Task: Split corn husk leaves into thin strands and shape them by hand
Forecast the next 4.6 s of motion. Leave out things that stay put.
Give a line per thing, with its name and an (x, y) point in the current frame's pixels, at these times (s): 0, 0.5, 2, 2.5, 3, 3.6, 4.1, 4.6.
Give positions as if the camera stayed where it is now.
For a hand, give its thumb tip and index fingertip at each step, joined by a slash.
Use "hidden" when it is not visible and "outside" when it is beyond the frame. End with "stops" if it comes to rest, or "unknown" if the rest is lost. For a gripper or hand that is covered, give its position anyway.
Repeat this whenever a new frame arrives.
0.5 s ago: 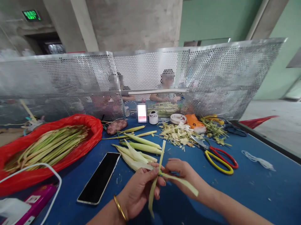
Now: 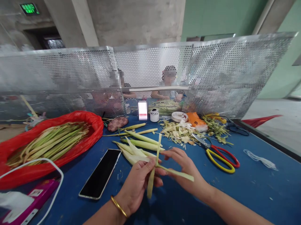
woven corn husk strips: (157, 165) (157, 166) (162, 163) (163, 173) (161, 172) (160, 167) (158, 165) (166, 187)
left hand: (158, 158)/(161, 163) (162, 163)/(160, 167) (161, 162)/(162, 159) (166, 172)/(168, 170) (165, 168)/(167, 172) (164, 168)/(165, 166) (161, 165)/(162, 160) (177, 193)/(173, 205)
right hand: (164, 168)/(161, 158) (166, 170)/(164, 176) (163, 168)/(170, 177) (164, 162)/(166, 165) (169, 158)/(169, 161) (158, 182)/(164, 196) (163, 177)/(164, 184) (161, 176)/(163, 179)

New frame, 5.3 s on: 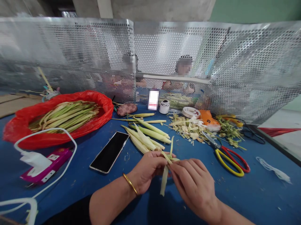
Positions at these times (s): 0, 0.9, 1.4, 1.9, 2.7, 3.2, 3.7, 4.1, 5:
woven corn husk strips: (169, 161) (168, 158) (172, 159) (162, 151) (171, 157) (169, 156) (166, 152) (169, 156) (170, 157)
left hand: (173, 164)/(176, 158) (176, 160)/(176, 158) (178, 161)/(178, 162) (165, 150)/(163, 148) (180, 162)/(177, 165) (173, 158)/(168, 154) (169, 153)/(166, 152) (174, 157)/(169, 155) (172, 160)/(170, 157)
right hand: (174, 170)/(169, 169) (175, 166)/(168, 167) (176, 155)/(177, 162) (172, 158)/(173, 159) (177, 156)/(177, 163) (174, 153)/(178, 158) (179, 181)/(167, 153) (177, 154)/(178, 161) (177, 157)/(183, 168)

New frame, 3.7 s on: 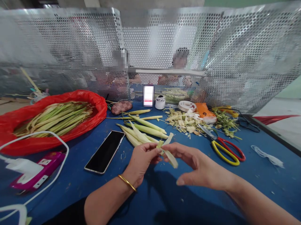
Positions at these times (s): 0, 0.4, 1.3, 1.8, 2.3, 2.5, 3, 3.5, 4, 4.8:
woven corn husk strips: (161, 148) (164, 152) (166, 152) (167, 153) (167, 154) (167, 155) (173, 167) (176, 174) (175, 169) (160, 151)
left hand: (165, 149)/(162, 148) (169, 153)/(165, 151) (168, 155)/(166, 153) (168, 157)/(167, 154) (168, 157)/(167, 154) (169, 159)/(169, 157) (170, 166)/(174, 168) (175, 178)/(171, 186) (182, 170)/(171, 182) (165, 147)/(166, 153)
right hand: (174, 177)/(162, 150) (172, 149)/(173, 157) (173, 153)/(179, 162) (173, 154)/(179, 163) (172, 154)/(176, 163) (171, 154)/(176, 163) (172, 156)/(175, 162) (173, 145)/(176, 153) (174, 144)/(176, 151) (154, 165)/(155, 168)

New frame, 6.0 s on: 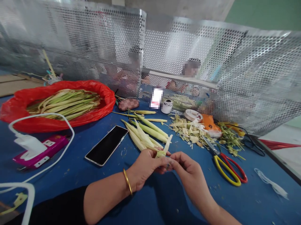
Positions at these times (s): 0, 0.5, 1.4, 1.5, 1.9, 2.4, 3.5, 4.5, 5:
woven corn husk strips: (163, 154) (167, 159) (172, 170) (172, 170) (174, 182) (175, 186) (166, 154) (166, 157) (163, 155)
left hand: (174, 158)/(171, 156) (175, 163)/(172, 165) (176, 171)/(168, 180) (177, 172)/(168, 182) (179, 177)/(169, 191) (179, 183)/(169, 199) (172, 154)/(171, 152) (173, 159)/(166, 155) (166, 145)/(166, 156)
right hand: (169, 158)/(170, 165) (173, 155)/(174, 160) (176, 151)/(175, 159) (176, 152)/(175, 157) (167, 163)/(170, 171) (171, 160)/(176, 169) (166, 166)/(171, 180) (173, 164)/(176, 178) (172, 162)/(176, 175)

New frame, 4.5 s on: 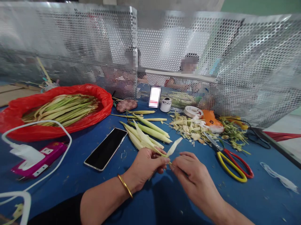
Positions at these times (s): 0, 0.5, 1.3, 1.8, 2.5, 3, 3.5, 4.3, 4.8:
woven corn husk strips: (166, 157) (163, 155) (166, 159) (170, 170) (175, 183) (171, 167) (167, 160) (171, 169) (171, 177)
left hand: (173, 159)/(166, 155) (166, 145)/(166, 156) (169, 148)/(169, 161) (177, 169)/(174, 176) (182, 179)/(176, 191) (174, 159)/(176, 172) (173, 156)/(169, 160) (177, 167)/(175, 174) (180, 174)/(172, 189)
right hand: (174, 164)/(178, 179) (173, 163)/(178, 176) (171, 155)/(174, 169) (171, 159)/(174, 165) (167, 163)/(171, 174) (184, 149)/(182, 145) (172, 165)/(178, 177) (173, 154)/(177, 164) (168, 163)/(170, 167)

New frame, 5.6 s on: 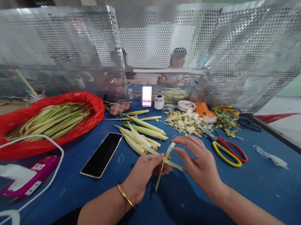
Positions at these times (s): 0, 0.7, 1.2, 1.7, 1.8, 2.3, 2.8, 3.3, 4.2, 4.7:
woven corn husk strips: (165, 160) (160, 153) (163, 150) (160, 157) (159, 157) (155, 150) (156, 153) (165, 166) (158, 152) (158, 153)
left hand: (169, 155)/(172, 162) (168, 157)/(164, 150) (156, 144)/(164, 147) (167, 154)/(163, 155) (167, 154)/(163, 156) (160, 145)/(161, 151) (163, 150)/(161, 150) (175, 164)/(171, 169) (162, 149)/(163, 148) (163, 150)/(160, 147)
right hand: (177, 149)/(173, 148) (164, 164)/(166, 174) (171, 156)/(172, 164) (173, 157)/(171, 165) (172, 158)/(170, 167) (172, 155)/(172, 164) (173, 152)/(174, 159) (169, 152)/(173, 160) (168, 162)/(169, 169) (161, 169)/(165, 180)

